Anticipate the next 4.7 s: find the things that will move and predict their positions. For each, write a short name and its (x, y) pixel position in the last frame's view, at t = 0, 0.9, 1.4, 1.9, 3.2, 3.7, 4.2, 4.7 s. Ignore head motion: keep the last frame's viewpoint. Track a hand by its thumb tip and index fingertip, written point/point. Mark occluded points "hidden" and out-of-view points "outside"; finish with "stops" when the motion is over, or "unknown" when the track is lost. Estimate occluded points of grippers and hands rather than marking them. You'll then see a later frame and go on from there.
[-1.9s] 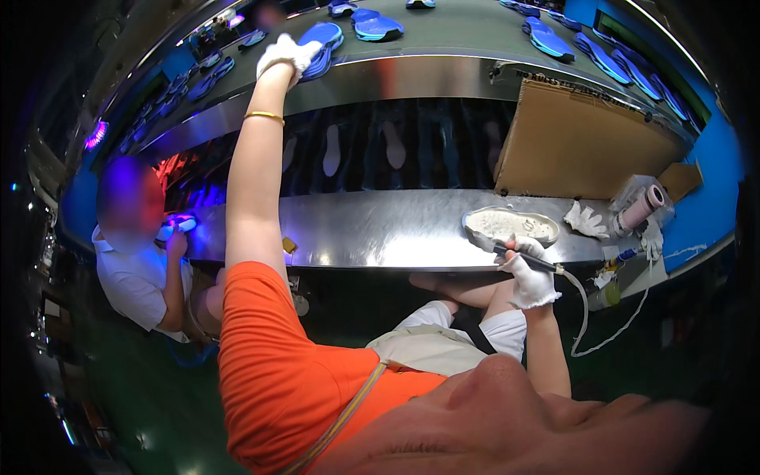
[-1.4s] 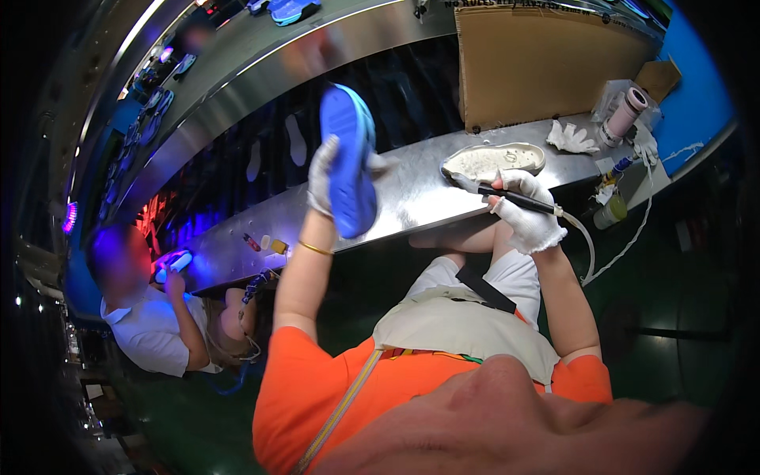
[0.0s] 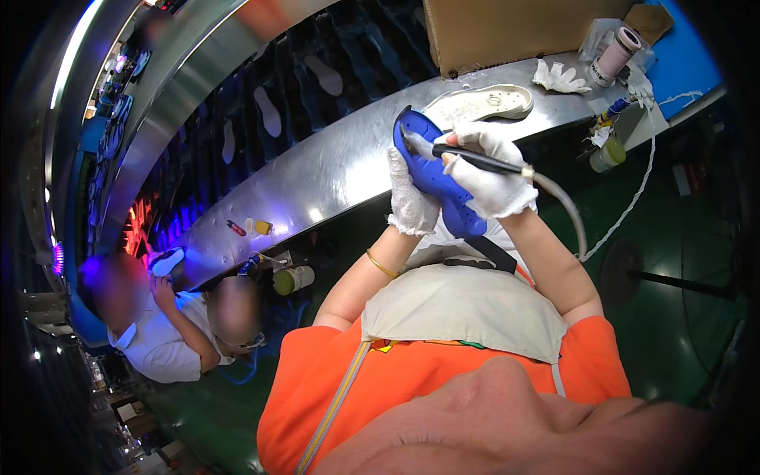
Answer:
blue shoe sole: (435, 176) (432, 202) (417, 176) (376, 135) (403, 103) (405, 119) (344, 90) (427, 159)
black glue brush with hose: (469, 157) (486, 197) (466, 199) (461, 172) (446, 168) (459, 157) (475, 131) (475, 128)
left hand: (387, 149)/(428, 130) (387, 172)/(438, 165) (371, 164)/(428, 159) (327, 144)/(390, 108) (367, 73)/(424, 88) (397, 83)/(423, 98) (293, 79)/(356, 59) (393, 129)/(442, 122)
right hand: (449, 160)/(451, 142) (471, 201)/(474, 194) (447, 206)/(449, 194) (440, 183)/(441, 172) (435, 185)/(431, 175) (437, 182)/(441, 167) (463, 143)/(463, 126) (455, 134)/(458, 121)

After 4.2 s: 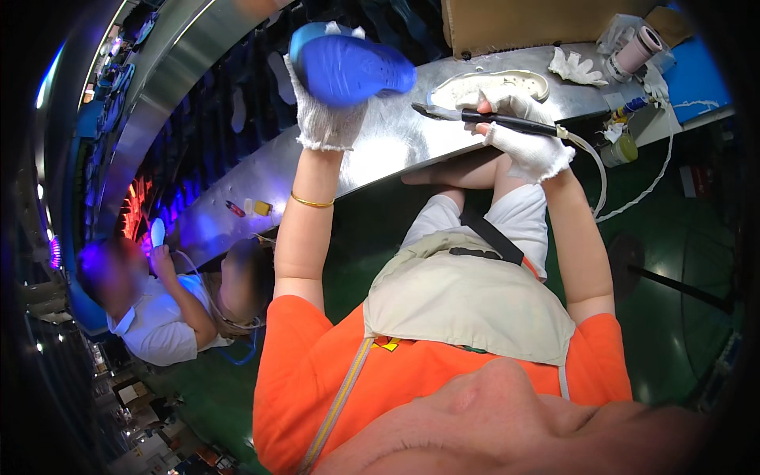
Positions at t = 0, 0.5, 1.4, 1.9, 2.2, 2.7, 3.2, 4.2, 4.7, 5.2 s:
blue shoe sole: (351, 69) (439, 146) (421, 124) (426, 105) (422, 91) (419, 81) (410, 79) (455, 112) (447, 116) (424, 95)
black glue brush with hose: (493, 120) (492, 116) (478, 166) (497, 131) (477, 173) (482, 157) (478, 186) (480, 149) (505, 137) (483, 135)
left hand: (295, 56)/(365, 36) (404, 112)/(455, 107) (366, 99)/(423, 86) (362, 111)/(424, 88) (368, 100)/(424, 83) (359, 90)/(419, 72) (353, 76)/(420, 60) (430, 86)/(453, 97) (416, 77)/(447, 91) (380, 94)/(427, 84)
right hand: (480, 132)/(480, 114) (471, 122)/(474, 107) (457, 177)/(457, 158) (482, 132)/(480, 122) (457, 178)/(460, 167) (468, 165)/(467, 156) (462, 194)/(462, 184) (467, 173)/(461, 159) (494, 155)/(491, 144) (463, 147)/(461, 138)

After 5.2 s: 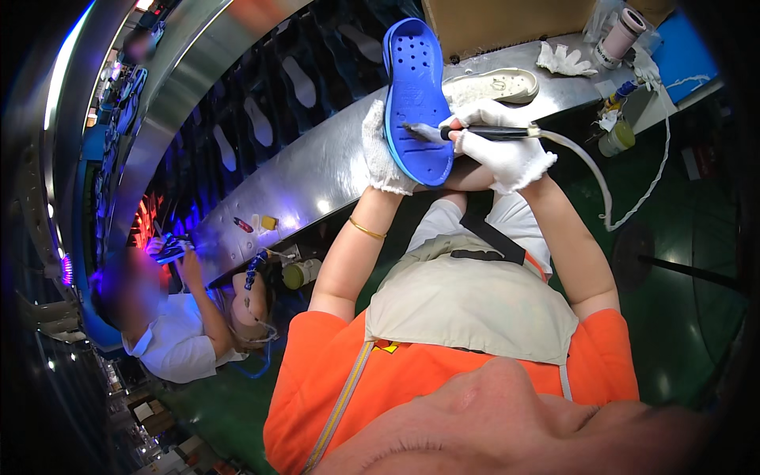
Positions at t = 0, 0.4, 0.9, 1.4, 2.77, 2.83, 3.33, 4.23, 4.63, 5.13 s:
blue shoe sole: (418, 101) (419, 118) (434, 127) (417, 123) hidden hidden hidden hidden hidden hidden
blue shoe sole: hidden hidden hidden hidden hidden hidden hidden (184, 74) (388, 160) (422, 176)
black glue brush with hose: (475, 133) (475, 127) (473, 107) (466, 133) (499, 113) (506, 115) (458, 119) (480, 118) (484, 117) (454, 130)
left hand: (376, 102)/(420, 90) (385, 123)/(419, 108) (399, 125)/(442, 109) (380, 123)/(427, 110) (160, 51)/(141, 48) (154, 60)/(135, 54) unknown
right hand: (456, 146)/(454, 138) (455, 135)/(453, 125) (453, 107)/(451, 97) (456, 138)/(452, 126) (482, 116)/(484, 107) (477, 116)/(478, 106) (441, 129)/(439, 114) (465, 131)/(462, 112) (473, 125)/(476, 104) (442, 137)/(443, 125)

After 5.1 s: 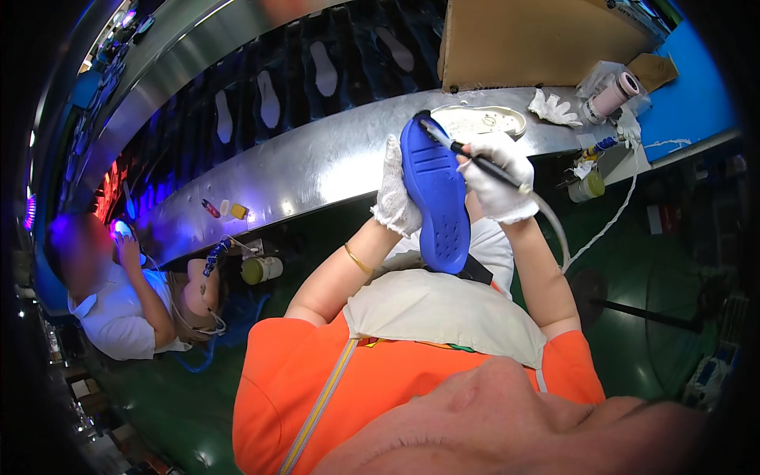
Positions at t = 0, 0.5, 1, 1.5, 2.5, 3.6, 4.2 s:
blue shoe sole: (436, 194) (438, 185) (425, 181) (428, 201) (374, 116) (408, 125) (393, 119)
black glue brush with hose: (475, 159) (484, 153) (459, 189) (480, 206) (461, 182) (455, 175) (461, 164)
left hand: (384, 137)/(442, 133) (386, 144)/(438, 133) (379, 136)/(430, 134) (386, 162)/(442, 170) (313, 130)/(401, 92) (400, 85)/(426, 114) (384, 79)/(408, 97)
right hand: (463, 163)/(467, 154) (463, 155)/(468, 144) (445, 187)/(446, 172) (462, 211)/(466, 201) (445, 186)/(447, 181) (441, 187)/(440, 178) (441, 184)/(446, 164)

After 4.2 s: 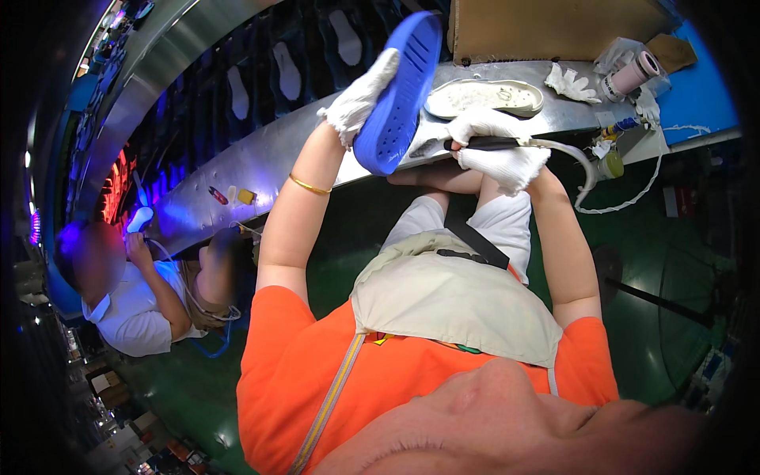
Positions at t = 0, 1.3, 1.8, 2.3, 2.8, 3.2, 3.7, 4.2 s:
blue shoe sole: (400, 95) (426, 134) (427, 118) (418, 91) (411, 79) (408, 74) (429, 75) (448, 84)
black glue brush with hose: (475, 144) (478, 163) (497, 140) (476, 163) (468, 179) (470, 186) (468, 166) (467, 161)
left hand: (388, 53)/(416, 71) (379, 102)/(435, 97) (363, 109)/(430, 95) (363, 104)/(423, 87) (356, 85)/(414, 71) (352, 73)/(414, 62) (368, 64)/(439, 66) (406, 61)/(449, 74)
right hand: (454, 165)/(459, 144) (456, 169)/(457, 152) (477, 141)/(477, 130) (460, 165)/(460, 159) (455, 184)/(455, 175) (454, 190)/(454, 181) (455, 178)/(454, 165) (457, 175)/(454, 162)

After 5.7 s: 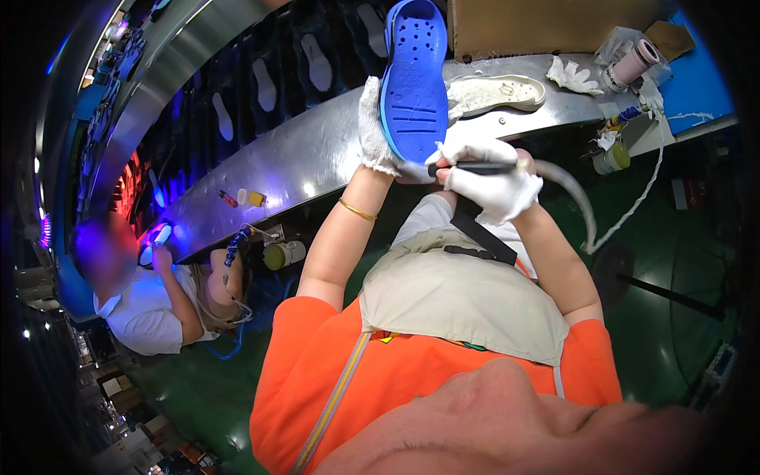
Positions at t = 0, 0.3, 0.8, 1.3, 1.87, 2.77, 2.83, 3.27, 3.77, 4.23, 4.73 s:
blue shoe sole: (414, 83) (420, 94) (418, 99) (427, 109) (438, 123) (425, 149) (420, 148) (416, 151) (413, 146) (391, 139) outside
black glue brush with hose: (463, 170) (462, 166) (467, 168) (494, 120) (494, 92) (501, 109) (501, 121) (495, 193) (479, 172) (463, 163) (493, 120)
left hand: (369, 80)/(426, 72) (383, 94)/(428, 82) (396, 107)/(427, 96) (406, 112)/(435, 99) (406, 126)/(449, 114) (380, 136)/(441, 128) (376, 135)/(435, 124) (391, 127)/(420, 127) (395, 123)/(421, 119) (360, 121)/(392, 114) outside
right hand: (448, 173)/(448, 164) (445, 166)/(447, 158) (451, 171)/(451, 161) (470, 122)/(470, 113) (476, 90)/(479, 79) (501, 106)/(497, 101) (497, 122)/(493, 113) (485, 208)/(483, 192) (462, 186)/(465, 177) (466, 160)/(464, 140) (500, 114)/(490, 97)

